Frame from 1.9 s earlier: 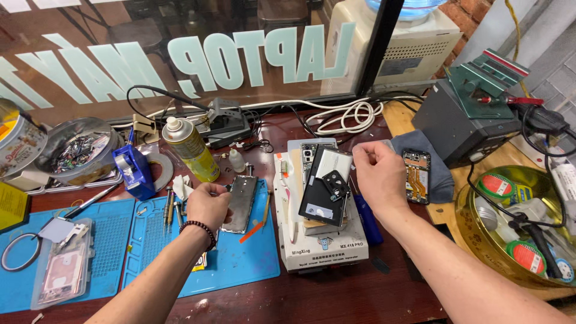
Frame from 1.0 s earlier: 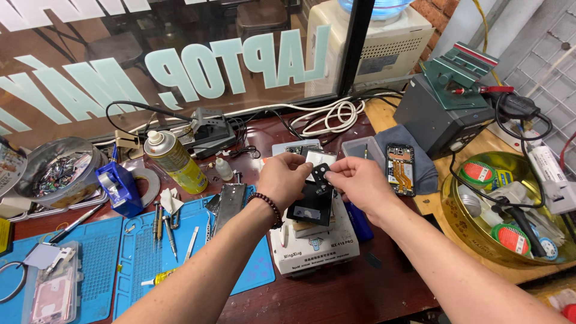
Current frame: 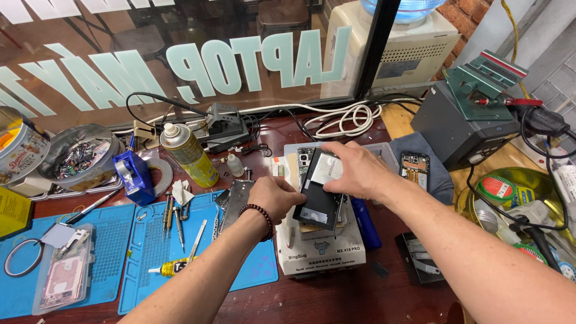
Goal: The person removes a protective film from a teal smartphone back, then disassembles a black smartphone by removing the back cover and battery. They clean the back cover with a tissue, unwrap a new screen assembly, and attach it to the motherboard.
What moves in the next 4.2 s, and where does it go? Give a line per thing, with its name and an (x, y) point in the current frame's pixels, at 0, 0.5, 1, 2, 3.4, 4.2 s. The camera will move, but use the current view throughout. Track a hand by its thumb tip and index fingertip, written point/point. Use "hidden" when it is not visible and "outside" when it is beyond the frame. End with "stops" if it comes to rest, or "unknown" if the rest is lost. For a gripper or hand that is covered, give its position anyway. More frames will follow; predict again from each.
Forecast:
silver-white phone battery: (327, 169) (339, 147) (308, 138) (151, 186) (135, 233) hidden
flat black phone back cover: (320, 195) (320, 190) (301, 189) (136, 246) (127, 269) (127, 269)
left hand: (303, 199)/(293, 201) (300, 197)/(297, 198) (278, 199)/(273, 200) (118, 266)/(116, 266) (120, 238)/(123, 234) (155, 212)/(150, 209)
right hand: (329, 188)/(325, 146) (332, 159)/(332, 136) (316, 133)/(313, 135) (157, 189)/(165, 185) (150, 241)/(133, 217) (147, 197)/(152, 196)

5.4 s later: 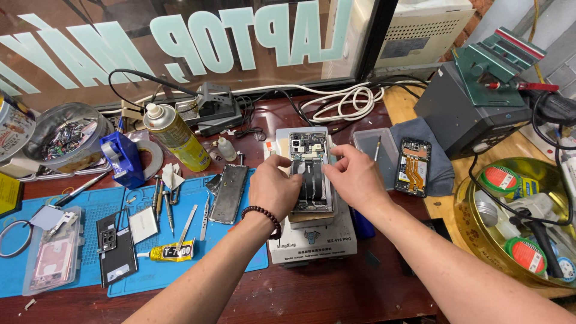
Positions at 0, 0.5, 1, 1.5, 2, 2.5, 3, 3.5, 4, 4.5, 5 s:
opened silver-framed smartphone: (311, 173) (311, 173) (310, 174) (312, 170) (315, 161) (311, 144) (310, 138) (310, 138) (311, 146) (302, 135) (175, 173)
left hand: (297, 178)/(287, 167) (292, 179)/(284, 163) (286, 177)/(286, 170) (299, 169)/(294, 170) (300, 163)/(300, 160) (303, 145)/(300, 132) (313, 133)/(311, 125) (312, 132)/(311, 123) (310, 117)/(301, 112) (318, 159)/(289, 132) (192, 186)/(171, 181)
right hand: (326, 168)/(333, 152) (309, 147)/(305, 141) (328, 154)/(330, 148) (323, 164)/(330, 159) (328, 151)/(329, 146) (328, 143)/(321, 135) (329, 142)/(328, 131) (329, 144)/(327, 132) (328, 143)/(323, 136) (312, 141)/(312, 144) (201, 176)/(202, 178)

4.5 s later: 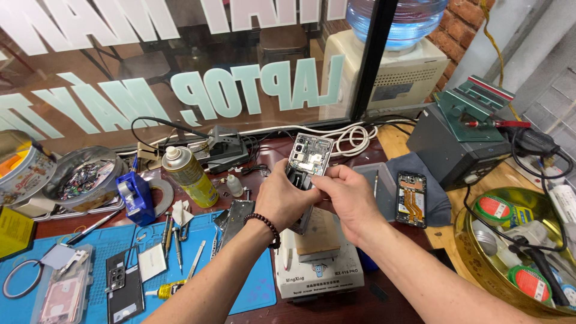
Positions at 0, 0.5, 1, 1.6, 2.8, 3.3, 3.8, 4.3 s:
opened silver-framed smartphone: (307, 171) (191, 209) (130, 261) (125, 268) stops
black smartphone with orange flex cables: (411, 199) (411, 199) (411, 199) (411, 199) (414, 180) (336, 172) (307, 186) (276, 173)
left hand: (322, 192)/(294, 168) (206, 220)/(186, 216) (151, 267)/(118, 261) (219, 192)/(220, 200) (328, 196)/(330, 190) (332, 180)/(339, 176) (295, 191)/(304, 186) (274, 170)/(306, 187)
right hand: (316, 176)/(316, 179) (215, 210)/(215, 212) (194, 226)/(197, 229) (243, 167)/(248, 172) (399, 194)/(430, 179) (332, 206)/(357, 159) (331, 191)/(328, 189) (272, 212)/(282, 198)

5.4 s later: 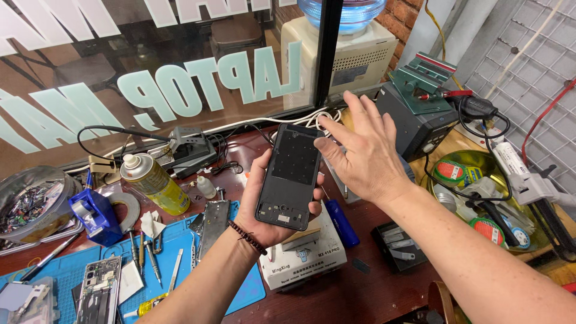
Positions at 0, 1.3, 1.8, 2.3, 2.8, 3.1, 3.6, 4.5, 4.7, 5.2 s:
black smartphone with orange flex cables: (290, 176) (268, 178) (268, 178) (268, 178) (268, 178) (268, 178) (268, 178) (281, 186) stops
small white tissue: (152, 224) (152, 224) (155, 224) (132, 189) (127, 176) (123, 169) (117, 156) (276, 160) (275, 168) (274, 160)
left hand: (270, 149)/(310, 157) (253, 192)/(243, 201) (155, 224)/(146, 228) (134, 184)/(146, 186) (144, 164)/(131, 155) (146, 169)/(131, 157) (91, 163)/(77, 148) (290, 216)/(264, 188) stops
right hand: (314, 148)/(317, 120) (264, 188)/(268, 182) (203, 209)/(206, 207) (141, 183)/(141, 175) (128, 156)/(123, 154) (128, 156)/(123, 154) (127, 151)/(124, 148) (285, 161)/(286, 159) (284, 170)/(284, 168) (281, 161)/(281, 160)

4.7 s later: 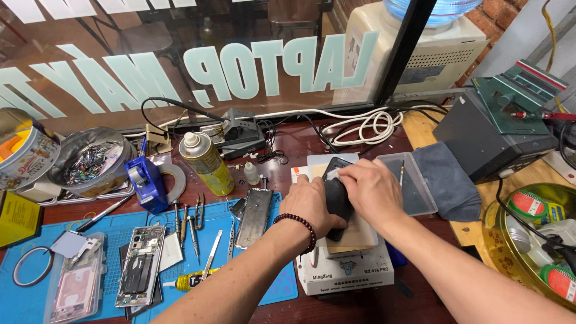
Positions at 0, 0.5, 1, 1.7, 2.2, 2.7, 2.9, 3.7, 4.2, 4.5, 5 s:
small white tissue: (334, 174) (335, 165) (310, 199) (328, 187) (340, 179) (338, 171) (338, 169) (343, 164) (339, 176) (342, 170) (334, 175)
left hand: (343, 229)/(319, 193) (340, 229)/(316, 190) (304, 178)/(319, 170) (325, 192)/(329, 178) (328, 191)/(332, 174) (321, 187)/(332, 173) (322, 188)/(332, 173) (323, 189)/(332, 173) (323, 190)/(331, 175) (324, 191)/(328, 166) (323, 188)/(327, 165)
right hand: (343, 177)/(342, 175) (340, 167)/(339, 166) (320, 202)/(321, 201) (324, 232)/(319, 232) (352, 183)/(353, 182) (349, 176)/(350, 173) (350, 173)/(350, 170) (352, 172)/(350, 168) (347, 180)/(347, 178) (351, 177)/(350, 173) (344, 178)/(340, 174)

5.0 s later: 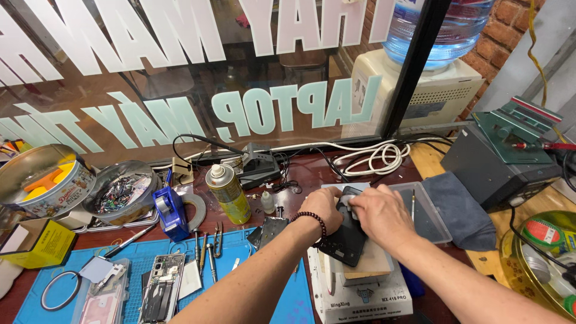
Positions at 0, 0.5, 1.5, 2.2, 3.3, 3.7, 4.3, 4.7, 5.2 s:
small white tissue: (347, 202) (357, 199) (356, 190) (347, 195) (352, 194) (353, 227) (350, 203) (355, 220) (333, 252)
left hand: (336, 216)/(339, 194) (341, 220)/(335, 196) (344, 218)/(332, 211) stops
right hand: (356, 206)/(353, 202) (359, 203)/(357, 199) (356, 185)/(356, 183) (348, 197)/(347, 194) (355, 200)/(355, 198) (357, 236)/(358, 237) (349, 206)/(349, 204) (357, 225)/(357, 224) (346, 264)/(340, 260)

